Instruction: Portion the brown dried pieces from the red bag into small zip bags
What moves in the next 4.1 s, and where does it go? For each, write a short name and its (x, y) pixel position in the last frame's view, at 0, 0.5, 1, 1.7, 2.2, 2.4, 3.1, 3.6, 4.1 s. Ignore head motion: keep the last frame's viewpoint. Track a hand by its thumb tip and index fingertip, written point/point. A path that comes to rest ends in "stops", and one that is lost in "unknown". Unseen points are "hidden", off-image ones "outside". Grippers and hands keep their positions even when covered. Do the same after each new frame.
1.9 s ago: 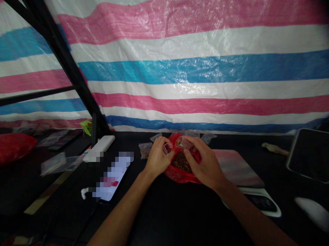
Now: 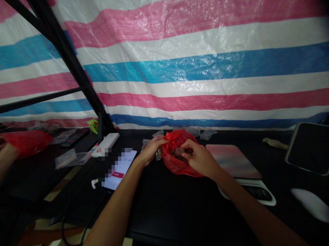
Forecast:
small clear plastic scoop cup: (179, 152) (180, 140) (176, 145) (180, 157) (183, 155) (180, 152) (179, 142) (184, 152) (180, 149)
small clear zip bag: (158, 141) (155, 136) (171, 148) (166, 146) (164, 148) (162, 141) (172, 147) (167, 143) (175, 146)
right hand: (184, 155)/(181, 151) (183, 144)/(184, 142) (185, 146)/(176, 142) (185, 159)/(177, 154) (190, 160)/(181, 154) (187, 157)/(181, 150) (186, 145)/(179, 137) (187, 149)/(184, 149) (182, 153)/(178, 148)

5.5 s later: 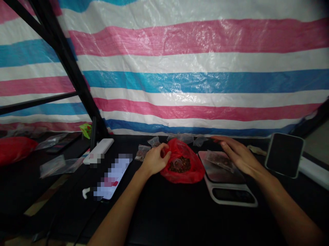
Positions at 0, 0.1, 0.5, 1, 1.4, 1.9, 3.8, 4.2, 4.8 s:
small clear zip bag: (218, 161) (218, 161) (217, 159) (216, 159) (204, 154) (197, 159) (214, 151) (198, 159) (205, 155)
left hand: (170, 152)/(170, 149) (168, 148)/(168, 150) (161, 143)/(164, 143) (159, 142)/(163, 145) (160, 143)/(164, 145) (161, 144)/(165, 148) stops
right hand: (220, 144)/(212, 139) (220, 145)/(212, 140) (214, 158)/(210, 147) (215, 166)/(213, 154) (201, 157)/(196, 150) (193, 160)/(191, 155) (209, 156)/(204, 142) (195, 161)/(189, 145) (200, 158)/(193, 145)

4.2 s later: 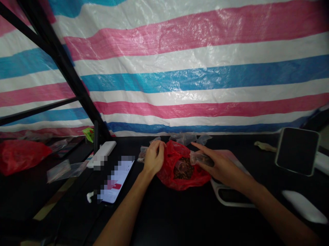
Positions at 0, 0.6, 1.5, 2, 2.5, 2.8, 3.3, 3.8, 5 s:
small clear zip bag: (201, 159) (208, 155) (222, 157) hidden hidden hidden (225, 160) (225, 160) (198, 161)
right hand: (198, 161)/(191, 144) (203, 158)/(196, 144) (212, 140)/(206, 141) (190, 147)/(190, 147) (194, 153)/(190, 154) (195, 149)/(190, 151) (237, 127)/(230, 126) (237, 137)/(233, 136) (196, 165)/(187, 150)

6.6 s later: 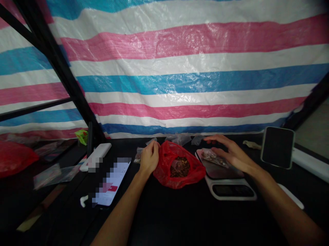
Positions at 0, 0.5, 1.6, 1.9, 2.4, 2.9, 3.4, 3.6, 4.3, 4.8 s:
small clear zip bag: (214, 158) (211, 155) (171, 149) (174, 149) (172, 153) (170, 154) (171, 154) (172, 154) (174, 154) (175, 152)
left hand: (157, 142)/(160, 150) (156, 143)/(160, 150) (168, 146)/(174, 146) (171, 148)/(175, 146) (171, 146)/(174, 147) (174, 147)/(174, 146) (175, 148)/(176, 147) stops
right hand: (211, 147)/(205, 141) (208, 159)/(199, 142) (172, 157)/(169, 140) (176, 152)/(173, 138) (178, 146)/(179, 137) (176, 147)/(178, 137) (177, 146)/(178, 138) (177, 147)/(178, 141) stops

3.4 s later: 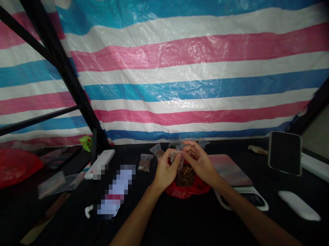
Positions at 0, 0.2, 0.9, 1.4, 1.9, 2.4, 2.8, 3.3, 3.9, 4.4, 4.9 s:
small clear zip bag: (177, 161) (179, 162) (181, 162) (183, 159) (182, 157) (178, 157) (177, 152) (157, 148) stops
small clear zip bag: hidden hidden hidden hidden hidden hidden hidden (174, 145) (175, 153) (175, 146) (177, 150)
left hand: (180, 154)/(181, 154) (181, 154)/(181, 154) (180, 155)/(182, 156) (180, 155)/(180, 156) (180, 154)/(179, 154) (178, 154)/(178, 156) (172, 150)/(172, 151) (158, 150)/(155, 142) (171, 160)/(173, 161) (171, 151)/(166, 150) (178, 162)/(183, 146)
right hand: (183, 153)/(183, 145) (183, 154)/(183, 147) (182, 154)/(184, 148) (181, 155)/(183, 150) (182, 153)/(184, 146) (181, 154)/(182, 146) (182, 153)/(183, 143) (189, 152)/(186, 152) (181, 163)/(177, 159) (182, 156)/(178, 145) (184, 153)/(180, 143)

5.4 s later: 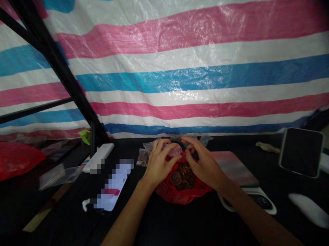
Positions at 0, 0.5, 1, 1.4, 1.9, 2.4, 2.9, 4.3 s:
small clear plastic scoop cup: (176, 178) (179, 173) (190, 167) (190, 167) (186, 161) (186, 161) (188, 162) (178, 157)
small clear zip bag: (175, 150) (159, 147) (172, 159) (166, 156) (166, 153) (166, 153) (164, 153) (172, 157)
left hand: (179, 156)/(179, 146) (165, 145)/(161, 141) (179, 164)/(177, 159) (174, 158)/(174, 158) (176, 151)/(174, 151) (176, 152)/(177, 151) (175, 150)/(177, 151) (175, 159)/(177, 154)
right hand: (190, 153)/(181, 141) (182, 179)/(175, 177) (189, 171)/(188, 167) (191, 169)/(188, 162) (186, 166)/(187, 160) (186, 163)/(189, 160) (187, 164)/(190, 161) (180, 159)/(178, 150)

